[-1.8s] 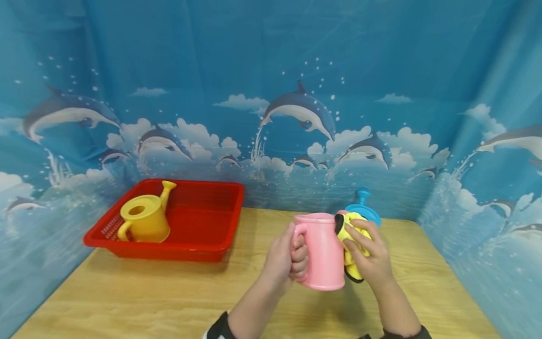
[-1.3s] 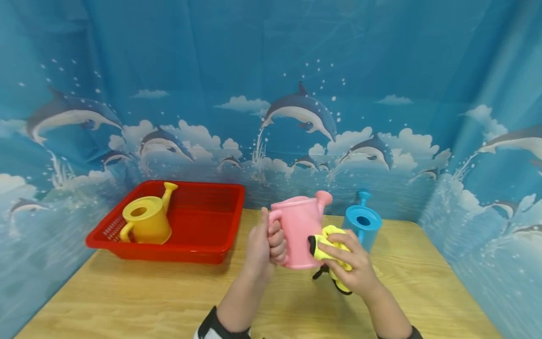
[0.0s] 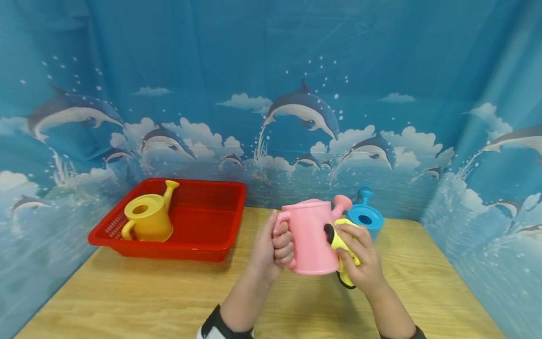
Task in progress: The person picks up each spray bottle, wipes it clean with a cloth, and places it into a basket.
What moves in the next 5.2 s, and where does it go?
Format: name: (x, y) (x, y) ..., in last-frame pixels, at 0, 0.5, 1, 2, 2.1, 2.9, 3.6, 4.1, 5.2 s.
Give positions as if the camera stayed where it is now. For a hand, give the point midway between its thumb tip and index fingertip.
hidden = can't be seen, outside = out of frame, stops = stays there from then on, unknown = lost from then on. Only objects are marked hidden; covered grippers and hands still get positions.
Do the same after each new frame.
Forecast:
pink watering can: (311, 237) (307, 232) (323, 246) (308, 233) (315, 237) (302, 225) (324, 243) (331, 247) (322, 239)
yellow cloth with black trim: (344, 250) (344, 249) (359, 243) (346, 251) (351, 249) (342, 254) (364, 240) (371, 233) (364, 240)
left hand: (273, 223) (266, 219) (282, 229) (267, 223) (274, 226) (258, 223) (280, 238) (285, 240) (268, 231)
right hand: (334, 242) (332, 243) (351, 229) (336, 237) (341, 232) (330, 237) (352, 228) (359, 220) (359, 226)

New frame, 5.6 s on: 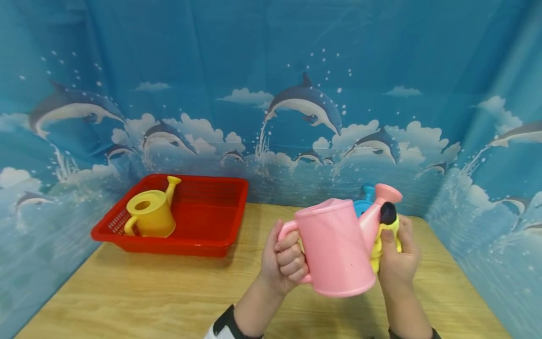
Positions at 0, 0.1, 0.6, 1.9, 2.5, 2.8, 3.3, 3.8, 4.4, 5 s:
pink watering can: (336, 248) (331, 240) (307, 225) (314, 233) (323, 240) (308, 234) (302, 230) (302, 231) (298, 237) (311, 276)
yellow cloth with black trim: (386, 235) (376, 238) (345, 258) (367, 254) (373, 250) (369, 251) (368, 251) (345, 238) (340, 248) (305, 229)
left hand: (278, 234) (274, 232) (257, 222) (273, 235) (310, 262) (311, 267) (307, 260) (313, 261) (316, 270) (313, 268)
right hand: (380, 221) (370, 222) (341, 233) (357, 233) (366, 227) (360, 230) (353, 231) (328, 243) (317, 252) (291, 238)

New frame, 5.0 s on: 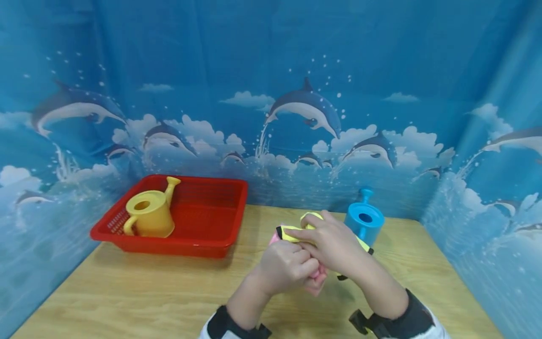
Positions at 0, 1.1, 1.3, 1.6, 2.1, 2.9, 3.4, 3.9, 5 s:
pink watering can: (312, 275) (296, 240) (292, 239) (311, 273) (309, 276) (304, 259) (313, 271) (304, 261) (305, 263)
yellow cloth with black trim: (305, 230) (335, 249) (321, 236) (301, 232) (312, 250) (335, 259) (308, 243) (331, 255) (314, 238)
left hand: (314, 268) (310, 265) (310, 268) (308, 268) (301, 267) (304, 275) (308, 280) (297, 272) (300, 285)
right hand: (291, 238) (317, 260) (303, 248) (285, 236) (284, 238) (307, 243) (281, 233) (298, 237) (288, 224)

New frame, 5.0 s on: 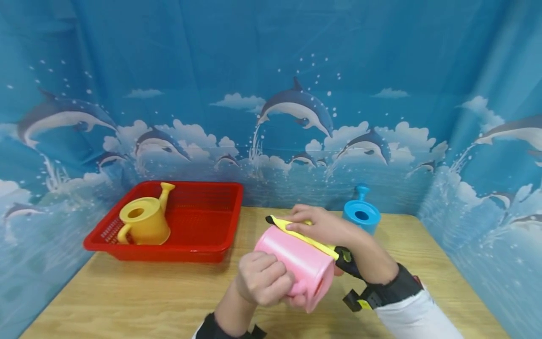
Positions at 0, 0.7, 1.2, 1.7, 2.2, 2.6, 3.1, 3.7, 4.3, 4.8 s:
pink watering can: (298, 265) (286, 258) (292, 260) (300, 267) (293, 265) (296, 264) (300, 267) (291, 263) (285, 261) (302, 270)
yellow cloth with black trim: (308, 238) (346, 265) (335, 260) (317, 243) (342, 269) (353, 279) (345, 268) (340, 275) (353, 280) (347, 268)
left hand: (293, 287) (272, 273) (280, 275) (289, 286) (276, 278) (278, 276) (287, 287) (272, 272) (266, 271) (286, 285)
right hand: (282, 225) (310, 241) (302, 233) (289, 230) (305, 247) (315, 254) (298, 243) (299, 255) (312, 262) (299, 249)

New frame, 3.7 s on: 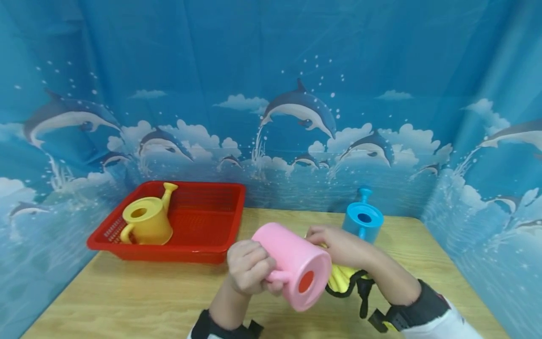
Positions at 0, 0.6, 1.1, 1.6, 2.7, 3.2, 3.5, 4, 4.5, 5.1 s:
pink watering can: (294, 265) (288, 263) (305, 272) (305, 269) (287, 262) (254, 239) (234, 229) (218, 216) (204, 212) (189, 211)
yellow cloth with black trim: (343, 277) (355, 282) (349, 270) (350, 275) (351, 257) (365, 259) (367, 261) (371, 263) (373, 267) (377, 270)
left hand: (275, 273) (269, 273) (289, 287) (286, 278) (259, 262) (222, 232) (199, 222) (179, 214) (170, 209) (159, 212)
right hand: (302, 256) (315, 264) (302, 250) (304, 254) (330, 232) (346, 229) (350, 231) (357, 236) (362, 240) (365, 243)

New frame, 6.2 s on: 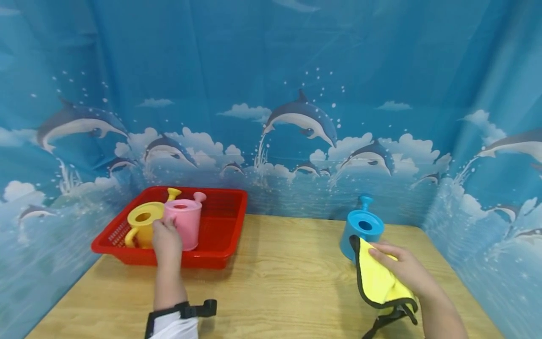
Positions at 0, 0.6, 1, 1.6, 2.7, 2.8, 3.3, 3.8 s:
yellow cloth with black trim: (380, 277) (382, 276) (386, 275) (394, 272) (409, 266) (411, 267) (415, 267) (415, 267)
left hand: (162, 221) (162, 230) (166, 239) (166, 242) (243, 209) (259, 210) (320, 228) (349, 237)
right hand: (367, 249) (370, 248) (374, 247) (384, 243) (404, 239) (406, 237) (411, 237) (413, 239)

